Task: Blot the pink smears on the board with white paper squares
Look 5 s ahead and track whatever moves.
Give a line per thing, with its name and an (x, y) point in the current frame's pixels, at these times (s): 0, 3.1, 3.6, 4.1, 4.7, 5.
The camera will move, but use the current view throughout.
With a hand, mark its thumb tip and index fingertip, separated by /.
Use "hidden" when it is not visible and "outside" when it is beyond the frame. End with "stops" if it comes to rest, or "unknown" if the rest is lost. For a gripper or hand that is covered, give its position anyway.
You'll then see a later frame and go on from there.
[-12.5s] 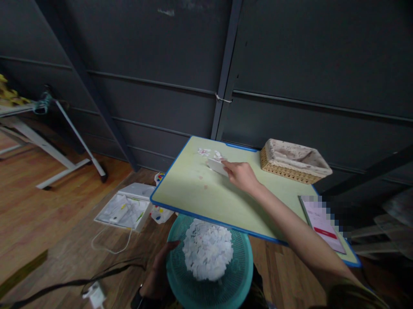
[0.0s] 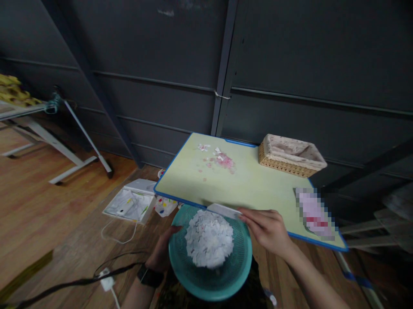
white rectangular card: (225, 211) (221, 152) (221, 150) (221, 153) (218, 154) (223, 161)
right hand: (244, 217)/(232, 212) (226, 147)/(221, 146) (227, 144)/(223, 144) (225, 148)/(221, 148) (223, 149)/(219, 152) unknown

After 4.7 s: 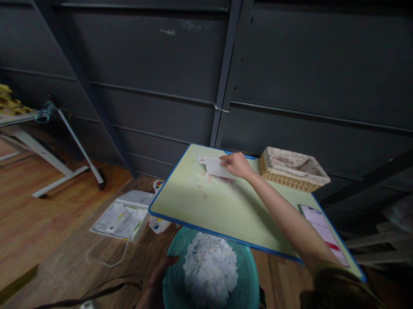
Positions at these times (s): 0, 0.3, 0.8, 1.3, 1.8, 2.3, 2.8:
white rectangular card: (219, 168) (224, 176) (234, 192) (247, 195) (252, 222) (244, 237) (224, 186)
teal plastic basket of paper scraps: (210, 276) (211, 276) (212, 280) (216, 283) (217, 283) (218, 289) (216, 286)
left hand: (177, 256)/(176, 262) (174, 259)/(177, 262) (177, 259)/(179, 261) (179, 264)/(180, 265) (182, 260)/(184, 260) (185, 259)/(189, 263) (180, 259)/(180, 264)

